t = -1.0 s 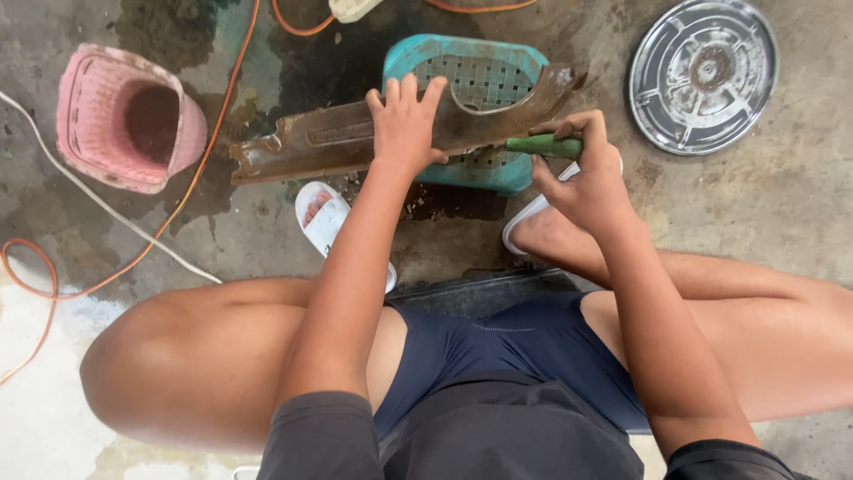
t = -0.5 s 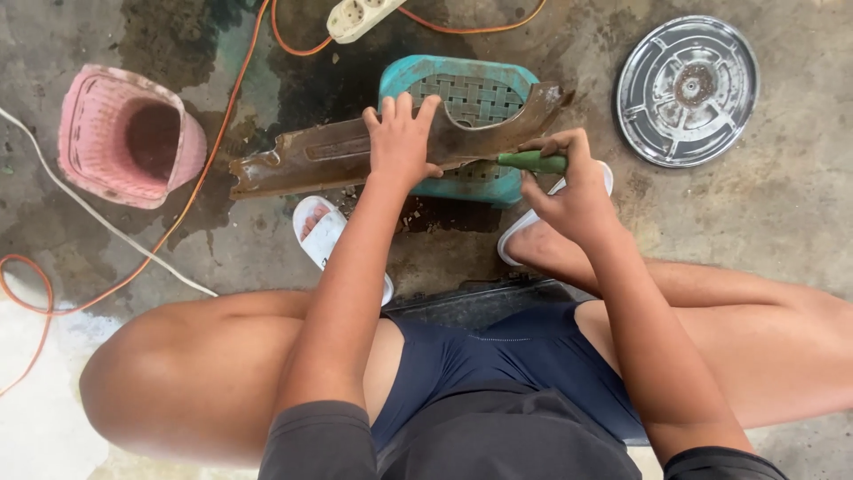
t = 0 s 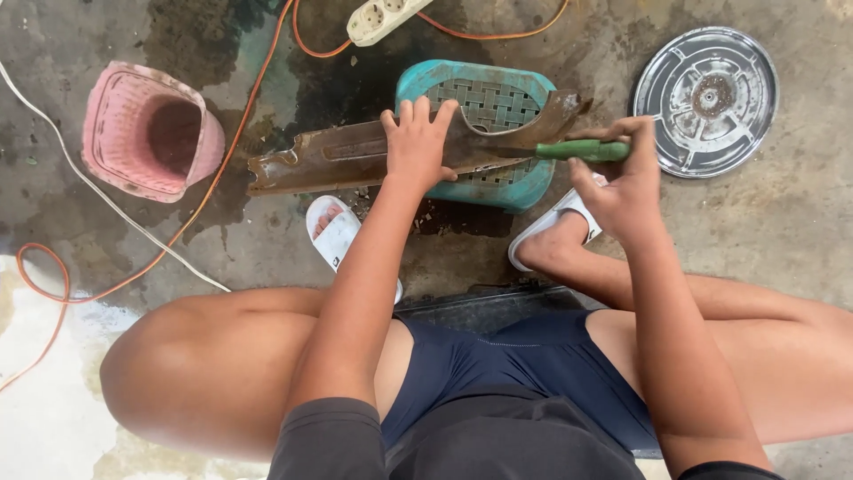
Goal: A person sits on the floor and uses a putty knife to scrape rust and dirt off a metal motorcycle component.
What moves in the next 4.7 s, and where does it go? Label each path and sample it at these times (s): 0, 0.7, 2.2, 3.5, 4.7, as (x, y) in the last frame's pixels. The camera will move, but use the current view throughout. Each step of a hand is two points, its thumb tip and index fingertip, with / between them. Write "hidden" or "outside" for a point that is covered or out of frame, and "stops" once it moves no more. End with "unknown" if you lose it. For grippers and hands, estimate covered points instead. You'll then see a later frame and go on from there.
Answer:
green-handled putty knife: (552, 151) (546, 153) (557, 177) (557, 181) (552, 174)
left hand: (447, 174)/(448, 105) (448, 174)/(450, 104) (452, 175)/(452, 105) (454, 120)/(459, 112) (457, 119)/(462, 117)
right hand: (572, 160)/(611, 137) (561, 169)/(598, 149) (571, 202)/(564, 179) (563, 213)/(563, 184) (554, 201)/(555, 175)

